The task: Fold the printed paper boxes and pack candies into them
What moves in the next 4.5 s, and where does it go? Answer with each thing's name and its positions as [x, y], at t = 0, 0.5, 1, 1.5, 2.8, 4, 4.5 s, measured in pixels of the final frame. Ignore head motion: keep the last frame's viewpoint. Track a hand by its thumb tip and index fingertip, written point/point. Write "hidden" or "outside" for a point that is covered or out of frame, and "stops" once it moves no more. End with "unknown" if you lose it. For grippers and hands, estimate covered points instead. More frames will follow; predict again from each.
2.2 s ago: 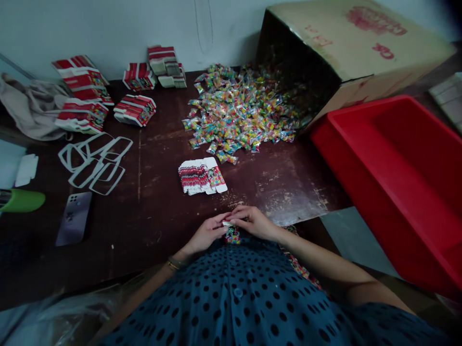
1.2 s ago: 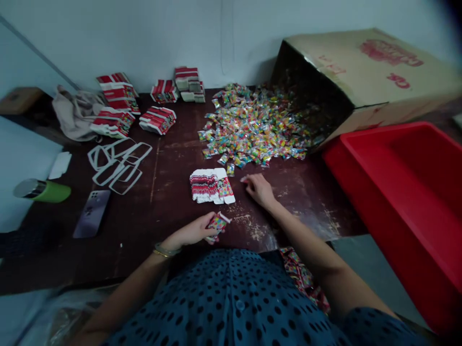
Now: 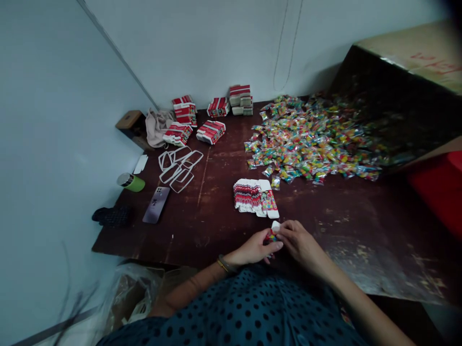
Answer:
small printed paper box: [272, 237] [273, 239] [278, 232] [280, 235] [299, 251] hidden hidden
small printed paper box: [269, 200] [269, 200] [269, 200] [269, 200] [269, 200] [274, 243] [284, 257]
left hand: [283, 245]/[281, 237] [277, 230]/[287, 236] [275, 220]/[286, 223] [278, 222]/[290, 224] [296, 247]/[301, 235] [291, 250]/[286, 247] [286, 254]/[286, 245]
right hand: [278, 235]/[275, 235] [287, 233]/[279, 228] [291, 225]/[281, 214] [295, 227]/[284, 219] [313, 244]/[301, 235] [282, 239]/[281, 238] [296, 246]/[294, 244]

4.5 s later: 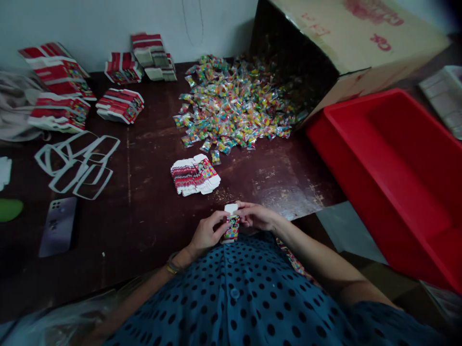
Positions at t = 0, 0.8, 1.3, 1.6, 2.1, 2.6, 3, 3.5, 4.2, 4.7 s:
small printed paper box: [231, 226] [228, 229] [216, 230] [203, 211] [219, 201] [220, 205] [215, 207] [221, 201] [216, 210] hidden
clear packet of colorful candy: [215, 157] [215, 157] [215, 157] [221, 160] [221, 186] [219, 189] hidden hidden hidden hidden
left hand: [230, 224]/[229, 215] [229, 232]/[227, 207] [212, 231]/[219, 208] [203, 218]/[205, 210] [225, 210]/[224, 196] [226, 211]/[224, 195] [216, 199]/[222, 197] [219, 205]/[225, 202] [221, 208]/[226, 204] [224, 205]/[228, 208]
right hand: [237, 213]/[236, 212] [231, 222]/[224, 221] [218, 200]/[209, 198] [224, 166]/[218, 163] [227, 180]/[224, 181] [223, 190]/[225, 192] [225, 196]/[221, 197] [220, 202]/[216, 201] [223, 199]/[215, 196] [247, 203]/[239, 202]

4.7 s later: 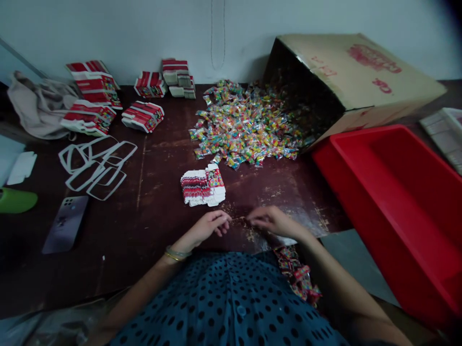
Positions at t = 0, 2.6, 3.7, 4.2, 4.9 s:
small printed paper box: [215, 180] [213, 249] [214, 252] [187, 229] [234, 227]
clear packet of colorful candy: hidden hidden hidden [231, 183] [241, 212]
left hand: [231, 220]/[234, 223] [209, 231]/[215, 223] [216, 247]/[217, 222] [191, 237]/[190, 231] [237, 237]/[238, 219]
right hand: [255, 221]/[246, 219] [209, 237]/[209, 239] [219, 242]/[209, 247] [231, 198]/[230, 183] [241, 211]/[241, 208]

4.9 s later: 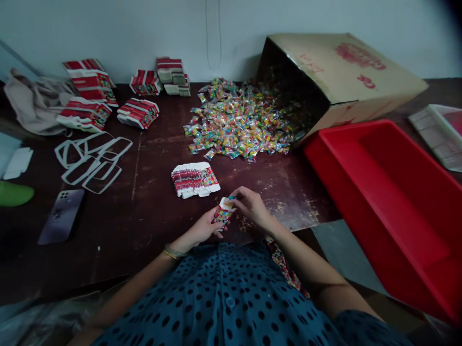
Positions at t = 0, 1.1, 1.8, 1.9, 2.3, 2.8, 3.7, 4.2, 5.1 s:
small printed paper box: [223, 215] [216, 211] [213, 219] [220, 220] hidden hidden hidden hidden hidden
small printed paper box: [209, 178] [209, 178] [209, 178] [209, 178] [208, 178] [209, 215] [224, 232] [215, 235] [216, 234]
left hand: [227, 225]/[228, 210] [219, 213]/[221, 211] [218, 212]/[224, 206] [222, 215]/[229, 211] [205, 207]/[210, 206] [218, 216]/[218, 217] [220, 230]/[223, 228] [213, 232]/[216, 216] [215, 234]/[216, 214]
right hand: [230, 200]/[230, 198] [218, 211]/[213, 209] [218, 210]/[211, 201] [232, 210]/[224, 205] [216, 195]/[210, 183] [212, 211]/[209, 205] [226, 224]/[224, 221] [215, 226]/[212, 226] [218, 224]/[214, 226]

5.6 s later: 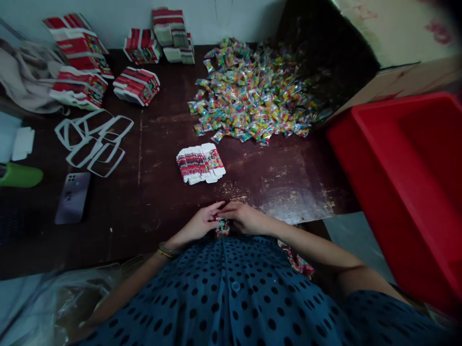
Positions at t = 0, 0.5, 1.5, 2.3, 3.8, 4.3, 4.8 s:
small printed paper box: [222, 227] [205, 197] [228, 205] [223, 202] hidden hidden hidden
small printed paper box: [215, 161] [215, 161] [215, 161] [215, 161] [206, 162] [212, 200] [222, 209]
clear packet of colorful candy: hidden [278, 141] [235, 195] hidden hidden hidden hidden
left hand: [223, 226]/[227, 203] [204, 207]/[202, 199] [235, 206]/[235, 192] [229, 200]/[232, 196] [212, 198]/[216, 197] [220, 206]/[220, 201] [227, 207]/[224, 200]
right hand: [231, 224]/[214, 224] [276, 153]/[274, 145] [226, 185]/[223, 182] [234, 195]/[230, 195] [212, 167]/[205, 160] [214, 196]/[210, 190] [224, 204]/[222, 197]

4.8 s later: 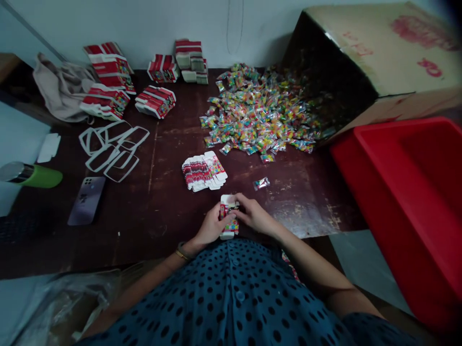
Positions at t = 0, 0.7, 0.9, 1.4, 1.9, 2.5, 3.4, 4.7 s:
small printed paper box: [230, 217] [235, 233] [233, 235] [233, 235] [215, 238] [229, 213] [228, 205] hidden
clear packet of colorful candy: [261, 184] [261, 184] [261, 184] [261, 184] [262, 184] [232, 203] hidden hidden
left hand: [235, 215]/[231, 208] [234, 222]/[233, 206] [231, 225]/[232, 211] [231, 236]/[230, 208] [213, 239]/[221, 229] [236, 218]/[235, 213] [226, 203]/[230, 207] [213, 205]/[219, 204]
right hand: [232, 212]/[230, 205] [235, 221]/[232, 228] [232, 225]/[228, 227] [233, 230]/[227, 230] [263, 188]/[261, 183] [239, 208]/[230, 204] [231, 205]/[228, 202] [216, 176]/[211, 170]

